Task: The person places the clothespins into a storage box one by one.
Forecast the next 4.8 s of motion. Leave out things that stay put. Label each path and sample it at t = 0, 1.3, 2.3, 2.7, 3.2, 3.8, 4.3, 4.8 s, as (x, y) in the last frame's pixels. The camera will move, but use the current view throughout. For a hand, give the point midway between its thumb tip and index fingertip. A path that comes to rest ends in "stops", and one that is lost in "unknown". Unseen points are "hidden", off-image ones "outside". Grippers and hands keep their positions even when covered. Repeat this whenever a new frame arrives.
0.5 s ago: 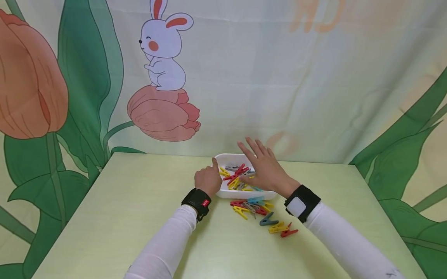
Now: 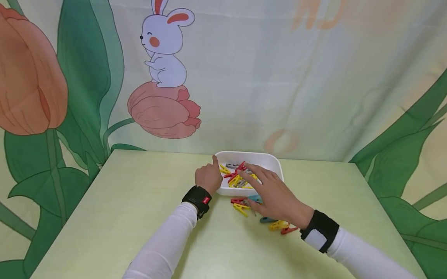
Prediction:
red clothespin: (288, 229) (286, 229) (283, 238) (282, 236) (282, 232) (281, 204) (279, 181) (264, 163)
yellow clothespin: (277, 226) (277, 226) (275, 232) (275, 230) (272, 229) (272, 234) stops
right hand: (236, 182) (268, 219) (266, 225) (265, 225) (265, 222) (266, 199) (265, 180) (251, 164)

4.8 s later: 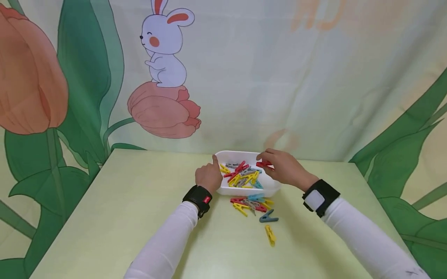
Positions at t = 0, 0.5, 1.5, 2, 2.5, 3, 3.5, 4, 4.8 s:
red clothespin: (263, 164) (253, 166) hidden hidden hidden hidden hidden hidden hidden
yellow clothespin: (270, 235) (270, 235) (270, 235) (270, 235) (270, 235) (270, 235) (270, 235) (272, 236) (280, 250)
right hand: (250, 164) (243, 163) (245, 150) (256, 158) (259, 189) (255, 218) (254, 230) (258, 232) (262, 225)

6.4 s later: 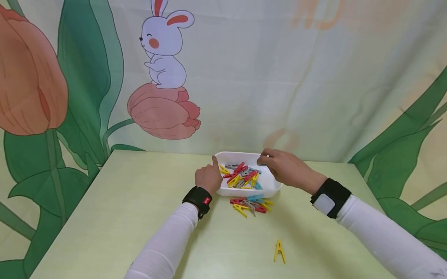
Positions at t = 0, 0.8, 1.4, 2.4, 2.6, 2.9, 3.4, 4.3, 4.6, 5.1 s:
dark teal clothespin: (261, 162) (255, 154) (256, 168) (261, 170) stops
yellow clothespin: (279, 251) (279, 251) (279, 251) (279, 251) (279, 251) (279, 251) (277, 251) (280, 255) (279, 247) (277, 221)
right hand: (253, 167) (246, 156) (240, 166) (248, 202) (252, 216) (254, 232) (261, 241) (266, 242) (267, 235) (264, 215)

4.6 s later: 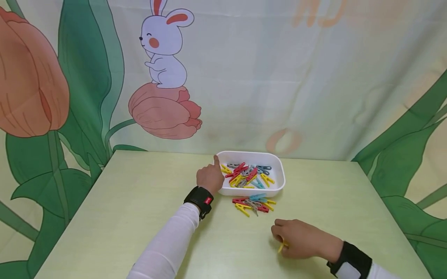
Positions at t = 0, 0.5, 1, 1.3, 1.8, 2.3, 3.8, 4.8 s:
yellow clothespin: (283, 246) (281, 221) (272, 199) (267, 182) (260, 163) hidden hidden hidden
right hand: (270, 233) (267, 214) (259, 196) (254, 182) (249, 164) (245, 157) (241, 181) (240, 211)

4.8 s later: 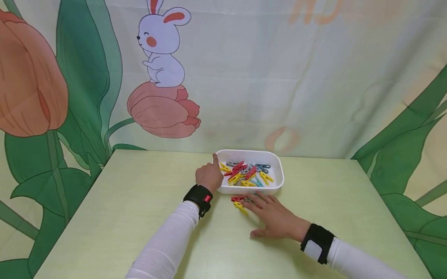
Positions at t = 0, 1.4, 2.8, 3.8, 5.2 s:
red clothespin: (259, 210) (259, 210) (259, 210) (259, 210) (269, 225)
right hand: (238, 210) (245, 205) (248, 152) (249, 189) (258, 218)

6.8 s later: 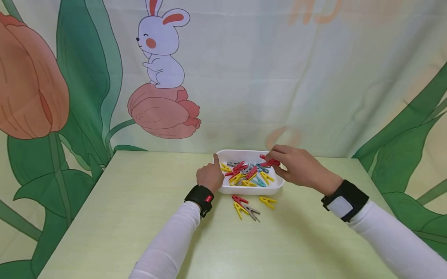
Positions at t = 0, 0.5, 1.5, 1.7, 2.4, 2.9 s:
red clothespin: (270, 161) (263, 148) hidden hidden hidden hidden
right hand: (260, 163) (252, 150) (244, 151) (251, 152) (269, 164) (268, 164)

